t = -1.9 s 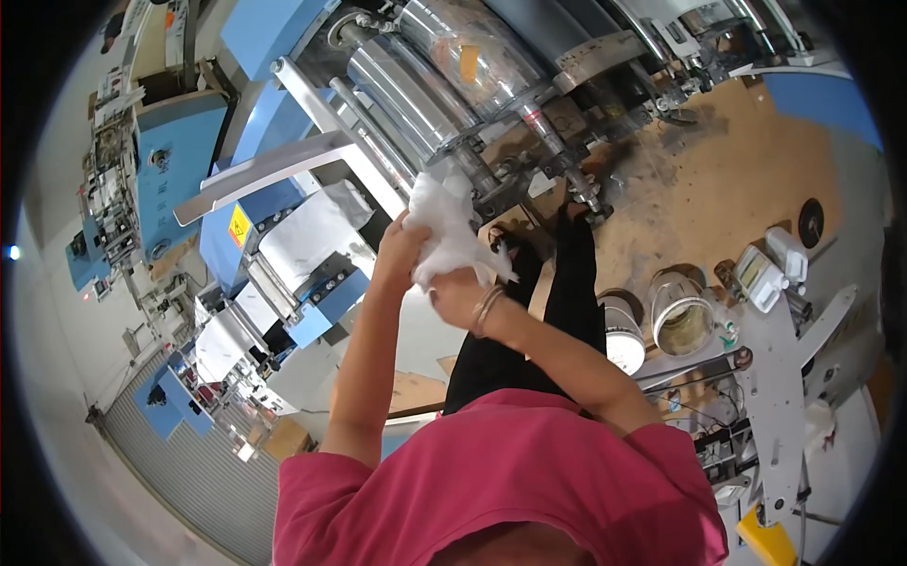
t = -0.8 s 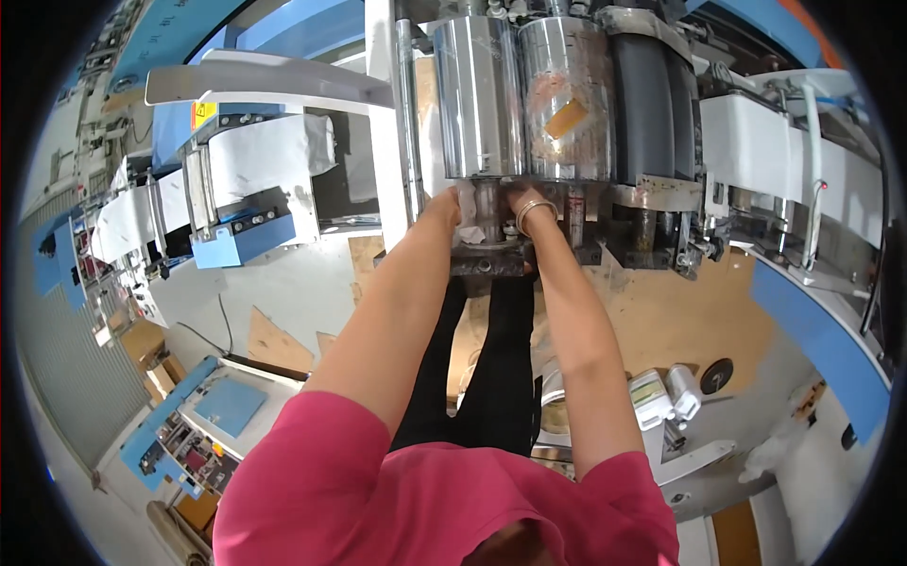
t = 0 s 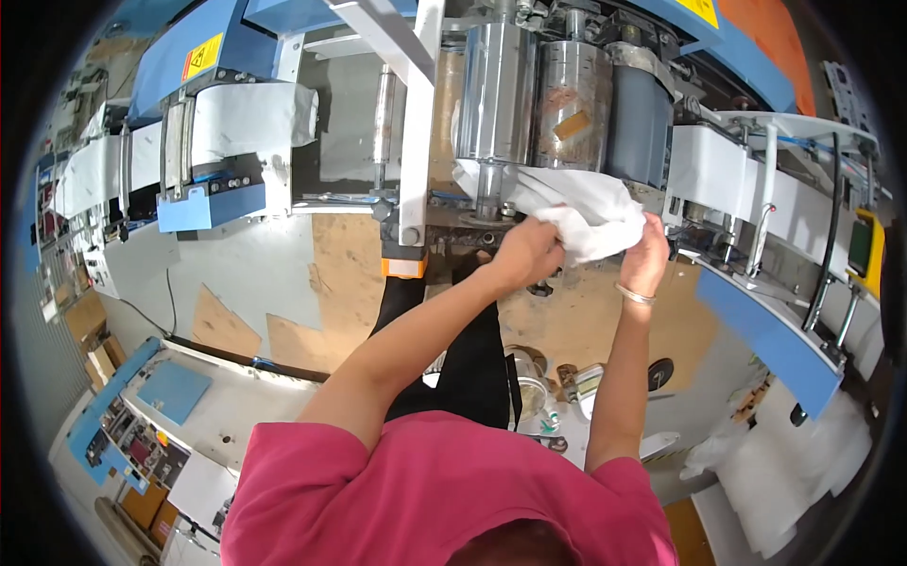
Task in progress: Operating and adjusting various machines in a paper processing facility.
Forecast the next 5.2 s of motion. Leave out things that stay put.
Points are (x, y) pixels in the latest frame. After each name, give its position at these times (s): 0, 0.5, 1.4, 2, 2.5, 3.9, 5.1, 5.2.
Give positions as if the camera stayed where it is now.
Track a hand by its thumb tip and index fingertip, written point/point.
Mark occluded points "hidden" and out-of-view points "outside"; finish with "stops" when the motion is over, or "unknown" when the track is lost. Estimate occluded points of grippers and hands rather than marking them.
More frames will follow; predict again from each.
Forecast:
plain white paper web: (581, 209) (595, 217) (617, 142) (635, 143) (615, 137) (636, 68) (449, 90) (420, 93)
left hand: (559, 250)/(552, 242) (520, 209)/(523, 196) (511, 108)/(510, 83) (430, 122)/(434, 120) (486, 126)/(491, 132) (463, 118)/(474, 124) (388, 98)/(400, 98) (355, 88)/(367, 90)
right hand: (654, 222)/(638, 209) (658, 226)/(656, 206) (686, 129)/(700, 91) (722, 120)/(725, 109) (725, 143)/(719, 114) (736, 20)/outside (480, 92)/(459, 100) (517, 113)/(499, 115)

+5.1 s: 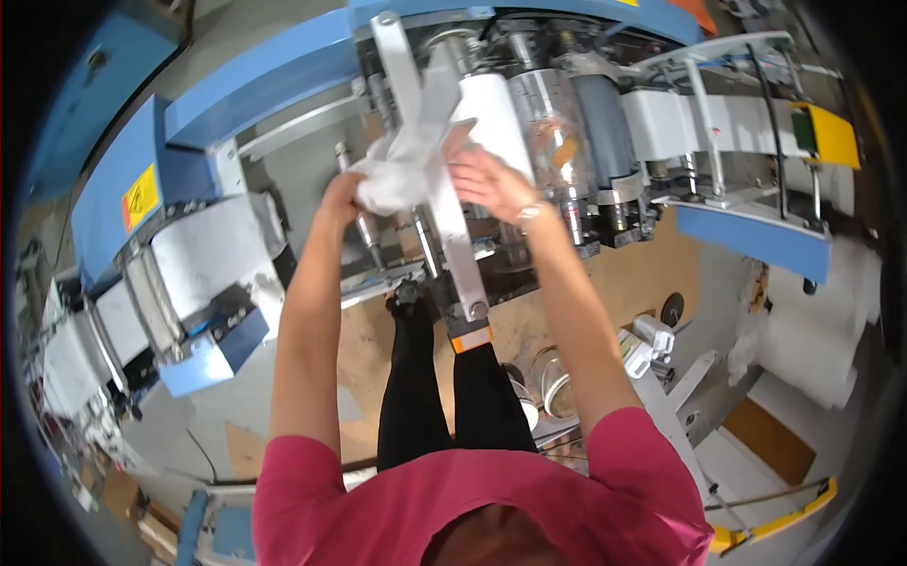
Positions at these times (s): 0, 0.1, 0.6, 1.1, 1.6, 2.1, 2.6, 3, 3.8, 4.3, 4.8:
plain white paper web: (425, 149) (402, 163) (418, 168) (416, 182) (391, 181) (376, 186) (396, 198) (381, 220) (385, 186) (414, 164) (414, 164)
left hand: (368, 177)/(378, 172) (334, 178)/(347, 176) (410, 202)/(375, 201) (357, 173)/(363, 180) (318, 208)/(329, 217) (289, 224)/(300, 225) (372, 188)/(361, 154) (347, 221)/(362, 230) (298, 208)/(300, 212) (287, 213)/(288, 223) (328, 342)/(320, 344)
right hand: (481, 148)/(456, 160) (527, 161)/(504, 165) (416, 287)/(407, 274) (421, 252)/(437, 242) (430, 190)/(429, 190) (401, 194)/(406, 193) (363, 236)/(361, 227) (378, 275)/(371, 275) (347, 232)/(352, 240) (325, 337)/(328, 333) (458, 407)/(456, 398)

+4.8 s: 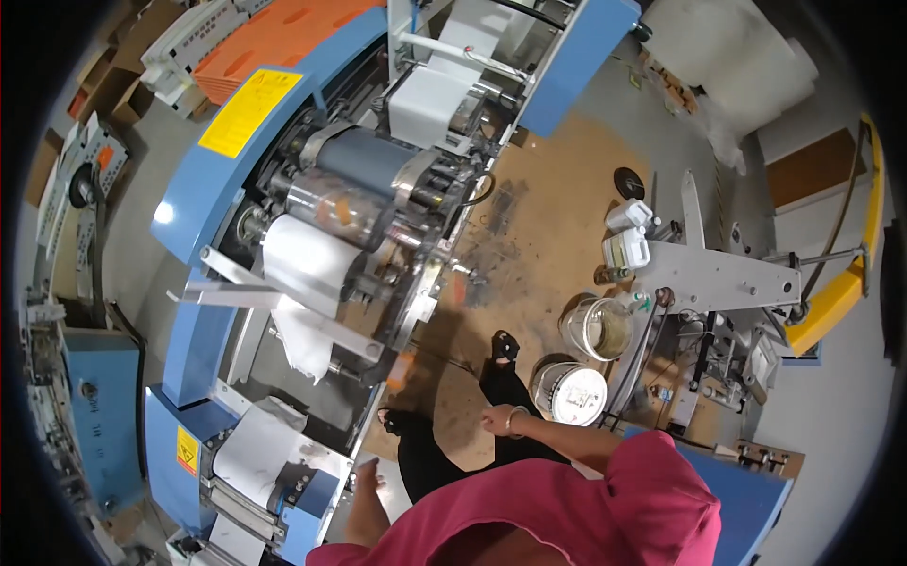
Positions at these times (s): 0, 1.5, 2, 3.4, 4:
left hand: (376, 458)/(375, 465) (652, 109)/(643, 106) (595, 68)/(593, 74) (584, 70)/(580, 77) (581, 70)/(577, 74)
right hand: (482, 427)/(481, 422) (680, 154)/(677, 152) (618, 17)/(611, 15) outside outside

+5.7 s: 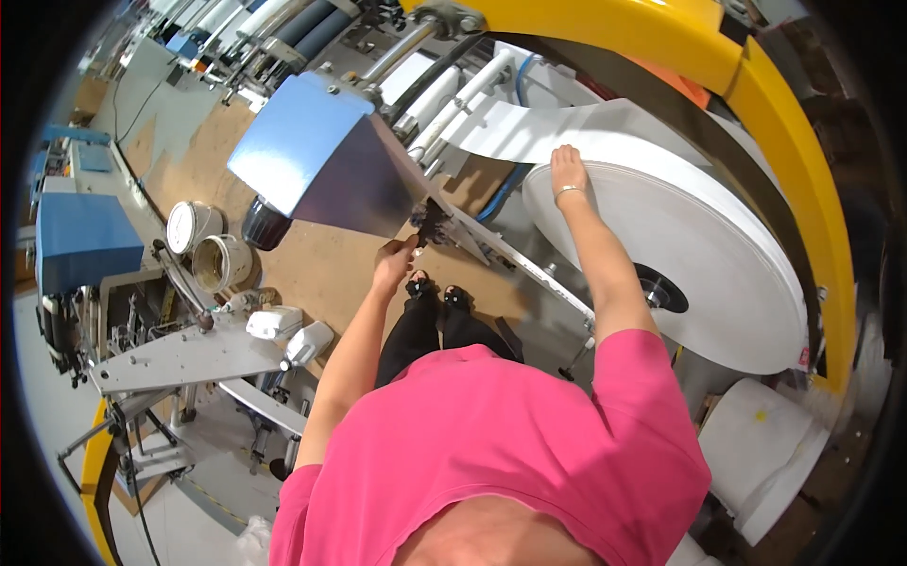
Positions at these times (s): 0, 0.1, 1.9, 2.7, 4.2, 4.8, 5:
plain white paper web: (272, 17) (272, 17) (272, 17) (261, 31) (288, 38) (287, 44) (284, 47)
left hand: (414, 238)/(414, 250) (411, 240)/(411, 252) (162, 223)/(170, 224) (185, 68)/(186, 70) (296, 24)/(301, 24) (286, 40)/(293, 42) (283, 51)/(290, 53)
right hand: (559, 168)/(560, 149) (557, 167)/(558, 148) (204, 122)/(210, 121) (245, 53)/(257, 65) (280, 51)/(285, 59) (278, 57)/(283, 68) (274, 56)/(281, 64)

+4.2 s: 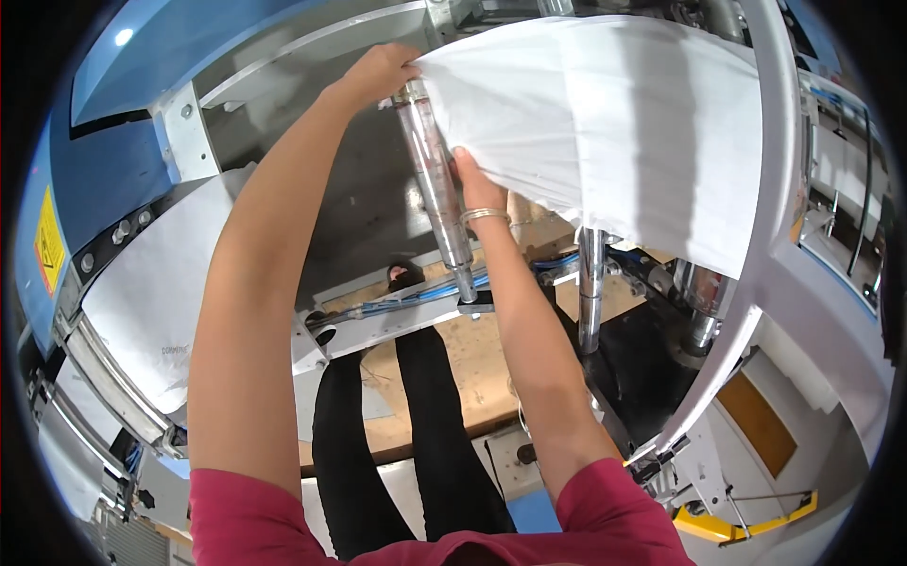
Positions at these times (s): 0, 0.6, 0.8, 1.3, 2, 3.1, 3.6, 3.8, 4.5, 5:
plain white paper web: (581, 127) (595, 144) (599, 159) (551, 166) (509, 169) (240, 385) (256, 417) (277, 359) (307, 354) (293, 331)
left hand: (422, 60)/(428, 50) (424, 112)/(431, 103) (428, 138)/(428, 127) (372, 163)/(364, 151) (313, 202)/(303, 196) (145, 330)/(147, 297) (111, 339)/(121, 324) (119, 327)/(119, 303) (138, 338)/(143, 337) (154, 369)/(155, 363)
right hand: (469, 148)/(479, 149) (452, 159)/(458, 162) (452, 169)/(462, 163) (408, 219)/(431, 213) (365, 220)/(374, 237) (264, 320)/(262, 313) (197, 335)/(204, 333) (197, 321)/(205, 322) (445, 170)/(451, 166) (637, 92)/(631, 87)

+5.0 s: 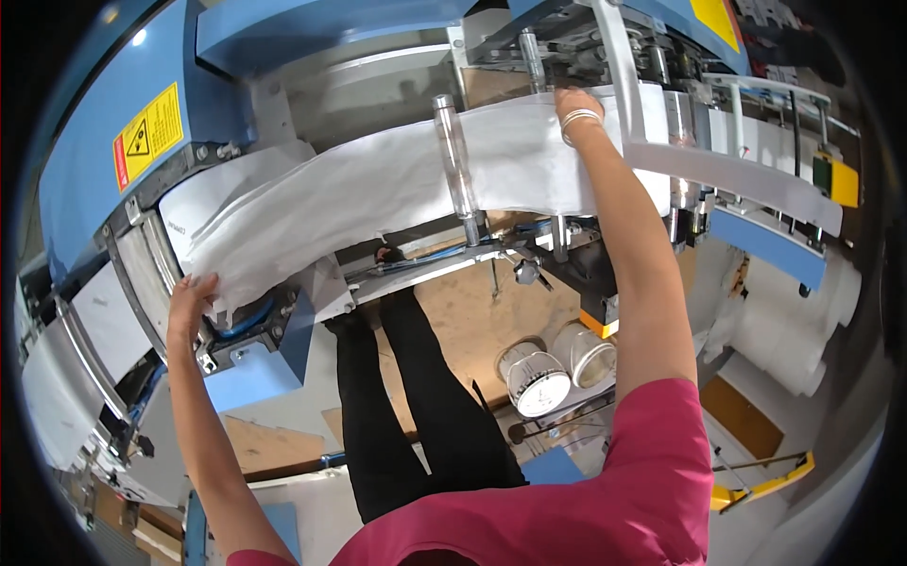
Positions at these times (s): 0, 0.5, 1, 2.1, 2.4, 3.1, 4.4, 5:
plain white paper web: (411, 177) (401, 172) (401, 162) (424, 173) (410, 179) (376, 194) (445, 202) (455, 193)
printed white paper web: (213, 195) (213, 195) (213, 195) (213, 195) (213, 195) (213, 195) (236, 219) (276, 204)
left hand: (214, 275)/(212, 276) (225, 274)/(225, 271) (221, 260)/(219, 272) (255, 288)/(253, 286) (227, 292)/(229, 292) (225, 284)/(227, 281) (335, 220)/(329, 217) (341, 205)/(339, 201)
right hand: (565, 101)/(563, 99) (559, 101)/(560, 96) (557, 98)/(560, 93) (546, 109)/(545, 99) (543, 92)/(537, 87) (305, 254)/(308, 218) (472, 249)/(446, 234) (453, 237)/(429, 229)

